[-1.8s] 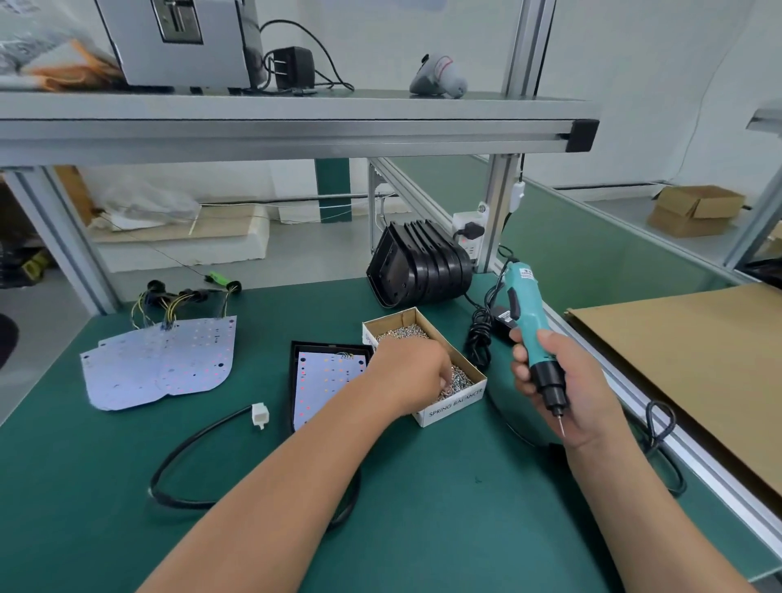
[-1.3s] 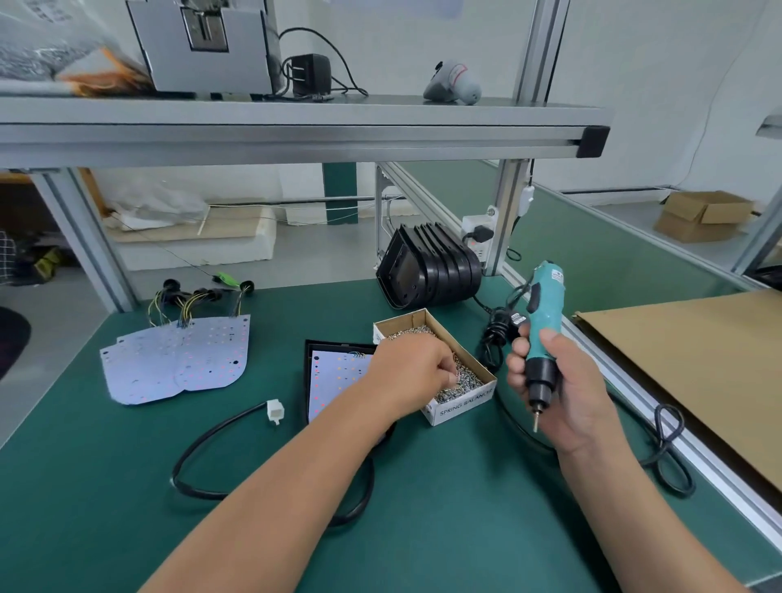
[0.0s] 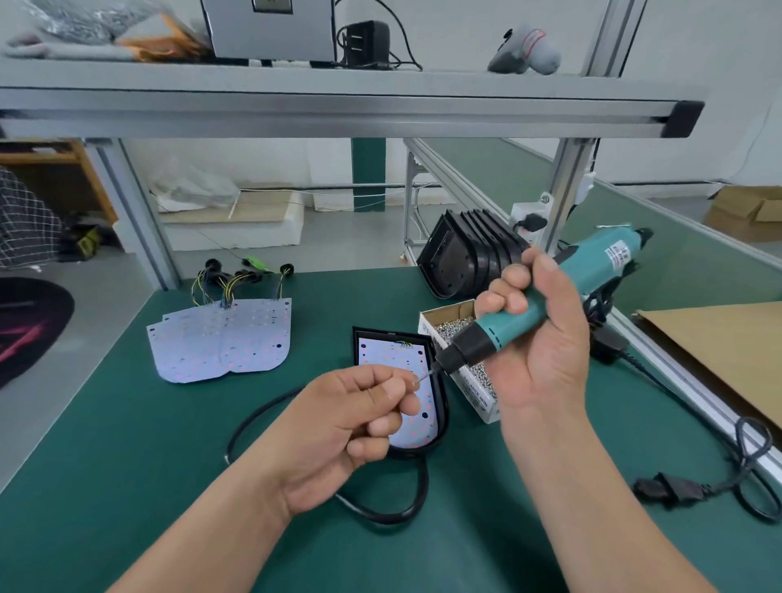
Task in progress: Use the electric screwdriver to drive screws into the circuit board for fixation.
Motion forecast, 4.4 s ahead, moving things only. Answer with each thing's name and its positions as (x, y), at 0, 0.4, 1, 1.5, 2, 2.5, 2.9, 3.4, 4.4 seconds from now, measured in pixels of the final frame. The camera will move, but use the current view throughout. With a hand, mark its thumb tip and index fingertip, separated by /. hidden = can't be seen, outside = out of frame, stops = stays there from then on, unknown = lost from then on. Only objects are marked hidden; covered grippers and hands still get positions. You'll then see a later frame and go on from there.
teal electric screwdriver: (544, 300) (539, 304) (540, 308) (540, 309) (530, 309) (527, 324) (528, 327) (517, 327) (462, 311)
black casing with circuit board and cable: (401, 379) (401, 379) (401, 379) (401, 379) (401, 379) (401, 379) (401, 379) (397, 390) (389, 392)
pinch of small silver screws: (415, 381) (413, 393) (412, 400) (413, 400) (410, 400) (414, 396) (405, 401) (405, 412) (396, 426)
left hand: (402, 393)/(414, 396) (416, 409)/(417, 416) (400, 403)/(412, 415) (402, 406)/(415, 421) (395, 405)/(397, 424) (394, 403)/(404, 413) (384, 386)/(409, 400) (379, 386)/(355, 400) (369, 408)/(339, 403)
right hand: (524, 260)/(524, 260) (515, 269)/(519, 274) (516, 274)/(521, 281) (515, 277)/(520, 284) (495, 280)/(502, 288) (502, 286)/(504, 294) (503, 290)/(509, 301) (479, 302)/(492, 307) (408, 322)/(421, 326)

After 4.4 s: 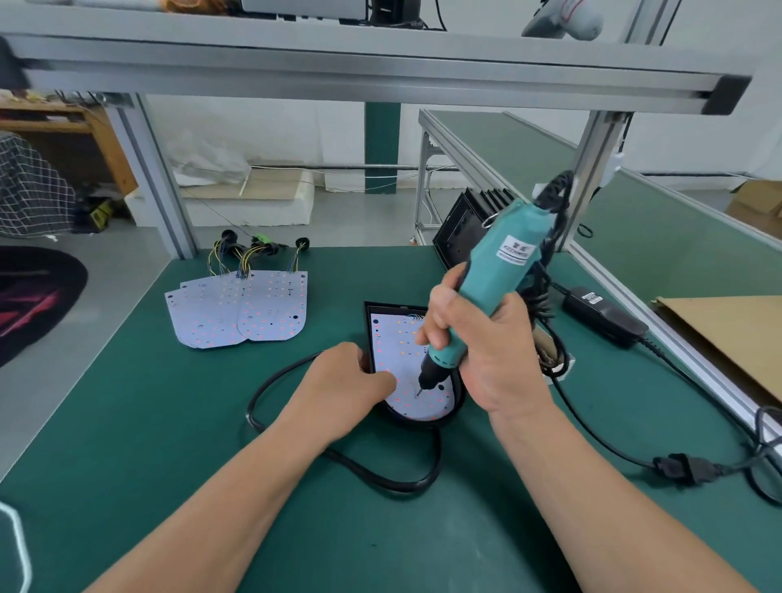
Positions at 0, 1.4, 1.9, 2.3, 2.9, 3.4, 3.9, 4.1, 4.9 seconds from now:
teal electric screwdriver: (489, 284) (563, 293) (573, 293) (567, 293) (570, 292) (580, 281) (567, 291) (567, 290) (554, 299)
black casing with circuit board and cable: (409, 363) (438, 378) stops
pinch of small silver screws: (418, 395) hidden hidden (428, 369) (429, 364) (427, 366) (425, 357) (423, 358) (417, 360)
left hand: (386, 380)/(356, 374) (391, 341)/(394, 352) (423, 372)/(433, 373) (427, 367)/(430, 373) (424, 373)/(433, 366) (423, 369)/(422, 364) (418, 362)/(424, 356) (418, 364)/(424, 354) (403, 343)/(413, 348)
right hand: (433, 293)/(447, 298) (548, 256)/(546, 266) (565, 251)/(563, 262) (553, 253)/(552, 261) (554, 253)/(553, 262) (548, 249)/(548, 253) (550, 252)/(544, 262) (549, 253)/(546, 264) (541, 258)/(537, 270)

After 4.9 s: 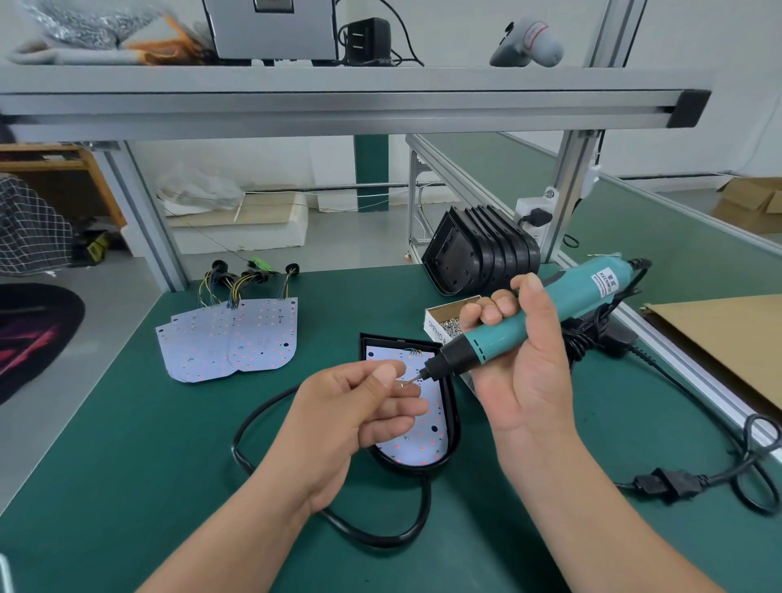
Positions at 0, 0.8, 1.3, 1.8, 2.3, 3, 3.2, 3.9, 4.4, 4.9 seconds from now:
teal electric screwdriver: (534, 317) (513, 308) (481, 306) (456, 293) (447, 286) (546, 299) (550, 298) (541, 302) (534, 306) (560, 304)
black casing with circuit board and cable: (419, 405) (412, 423) (413, 435) stops
pinch of small silver screws: (404, 384) (402, 371) (383, 382) (378, 384) hidden hidden hidden (398, 378) (401, 378) (425, 370)
left hand: (389, 368)/(400, 372) (379, 408)/(361, 401) (384, 415)/(369, 412) (382, 414)/(363, 412) (380, 411)/(361, 409) (361, 349)/(366, 356) (386, 366)/(392, 371) (407, 383)/(406, 368) (388, 386)/(398, 368) (383, 376)/(364, 357)
right hand: (518, 278)/(515, 289) (490, 276)/(497, 286) (454, 281)/(464, 290) (419, 284)/(425, 282) (398, 300)/(405, 281) (526, 264)/(528, 274) (533, 261)/(532, 269) (516, 267)/(515, 273) (515, 270)/(510, 280) (537, 267)/(538, 279)

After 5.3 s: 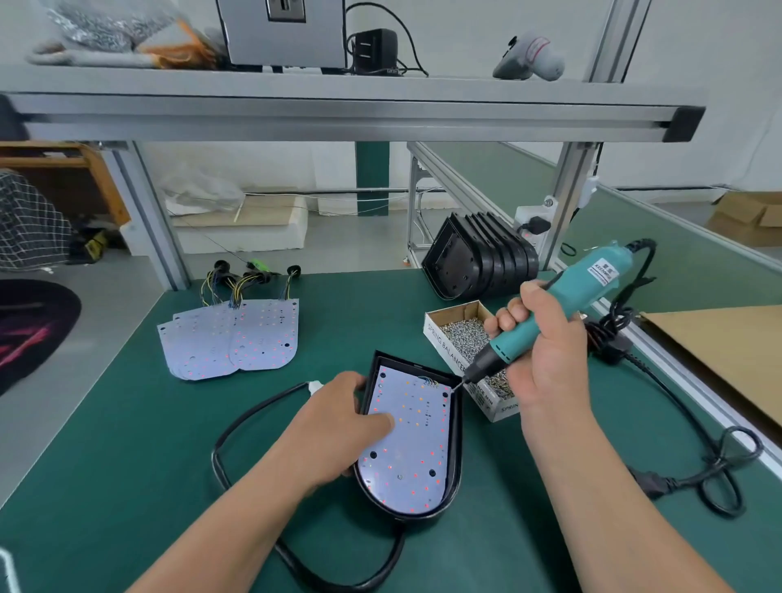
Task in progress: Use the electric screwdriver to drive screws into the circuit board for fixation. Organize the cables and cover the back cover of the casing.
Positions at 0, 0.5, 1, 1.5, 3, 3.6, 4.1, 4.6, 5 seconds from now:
teal electric screwdriver: (552, 308) (534, 308) (518, 305) (520, 307) (596, 383) stops
black casing with circuit board and cable: (411, 435) (408, 436) (407, 437) (407, 438) (344, 379) (375, 413) (401, 446) (394, 453) (390, 456)
left hand: (390, 420)/(381, 397) (386, 422)/(377, 397) (384, 420)/(377, 396) (386, 419)/(378, 400) (373, 376)/(393, 370) (333, 341)/(350, 333) (389, 385)/(402, 363) (371, 395)/(371, 397) (359, 402)/(359, 398)
right hand: (516, 287)/(528, 292) (491, 293)/(503, 296) (472, 302)/(484, 311) (477, 308)/(474, 297) (378, 389)/(393, 407) (420, 340)/(420, 345) (396, 367)/(403, 367) (404, 363)/(408, 370) (403, 360)/(408, 367)

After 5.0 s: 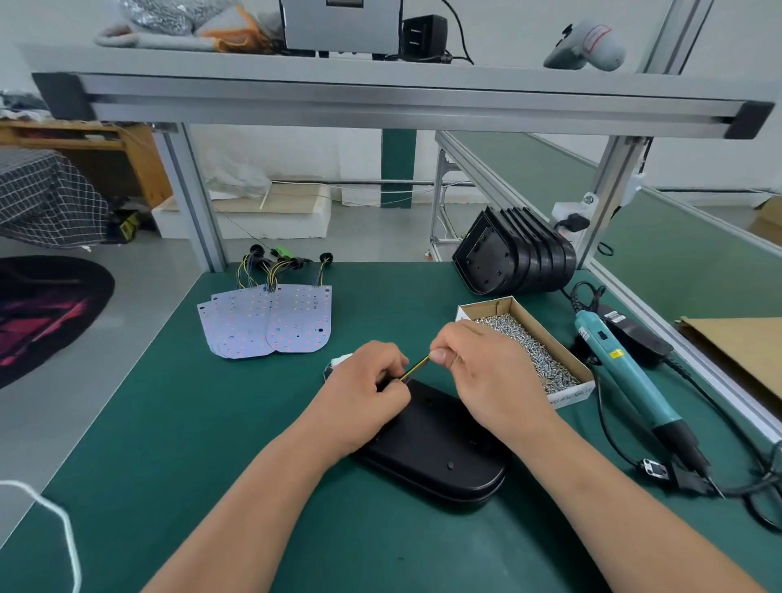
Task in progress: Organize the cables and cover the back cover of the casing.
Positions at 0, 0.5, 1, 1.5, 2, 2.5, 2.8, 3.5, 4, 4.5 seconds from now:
black casing with circuit board and cable: (430, 443) (413, 443) (428, 437) (436, 406) (438, 405) (438, 407) (437, 407) (438, 410) (414, 396) (454, 350)
left hand: (397, 389)/(395, 385) (348, 355)/(366, 355) (374, 379)/(384, 392) (394, 358)/(420, 363) (399, 364)/(429, 360) (399, 364)/(425, 365) (402, 366)/(432, 366) (400, 368)/(426, 371) (393, 363)/(420, 372) (389, 379)/(363, 371)
right hand: (439, 351)/(445, 358) (409, 381)/(398, 365) (422, 374)/(411, 369) (433, 358)/(427, 338) (433, 350)/(423, 334) (431, 354)/(415, 334) (431, 350)/(417, 331) (432, 354)/(420, 345) (405, 430)/(412, 339) (459, 378)/(446, 326)

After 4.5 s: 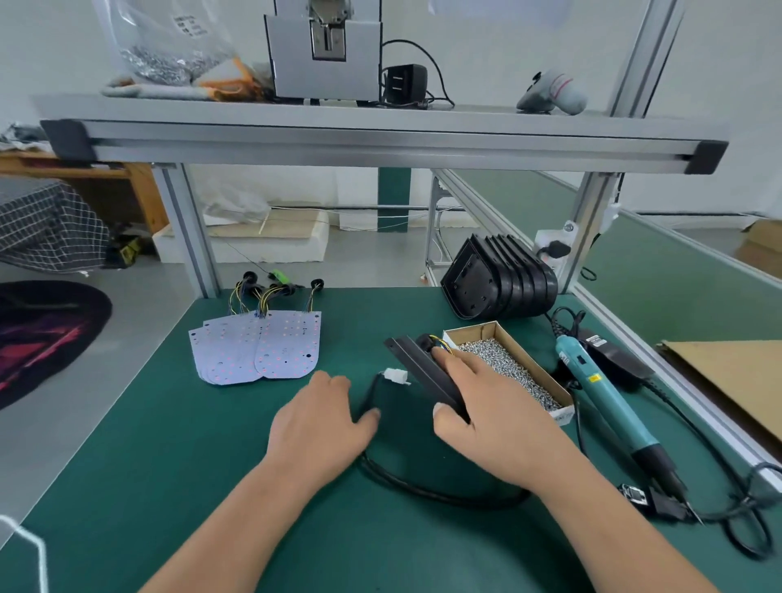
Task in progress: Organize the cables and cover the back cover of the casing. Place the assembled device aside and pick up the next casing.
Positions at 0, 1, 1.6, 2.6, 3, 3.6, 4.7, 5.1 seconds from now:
black casing with circuit board and cable: (430, 377) (460, 373) (764, 313) outside outside outside hidden hidden
empty black plastic casing: (469, 280) (469, 280) (469, 280) (469, 280) (469, 280) (469, 280) (400, 353) (387, 420)
left hand: (372, 405)/(348, 397) (372, 366)/(403, 380) (375, 371)/(400, 387) (380, 378)/(403, 391) (384, 379)/(406, 391) (386, 381)/(405, 391) (301, 359)/(300, 343) (291, 362)/(257, 341)
right hand: (437, 404)/(427, 352) (482, 368)/(471, 351) (777, 331)/(760, 320) outside (732, 338)/(717, 339) (501, 297)/(494, 295) (410, 387)/(421, 388) (401, 511)/(427, 500)

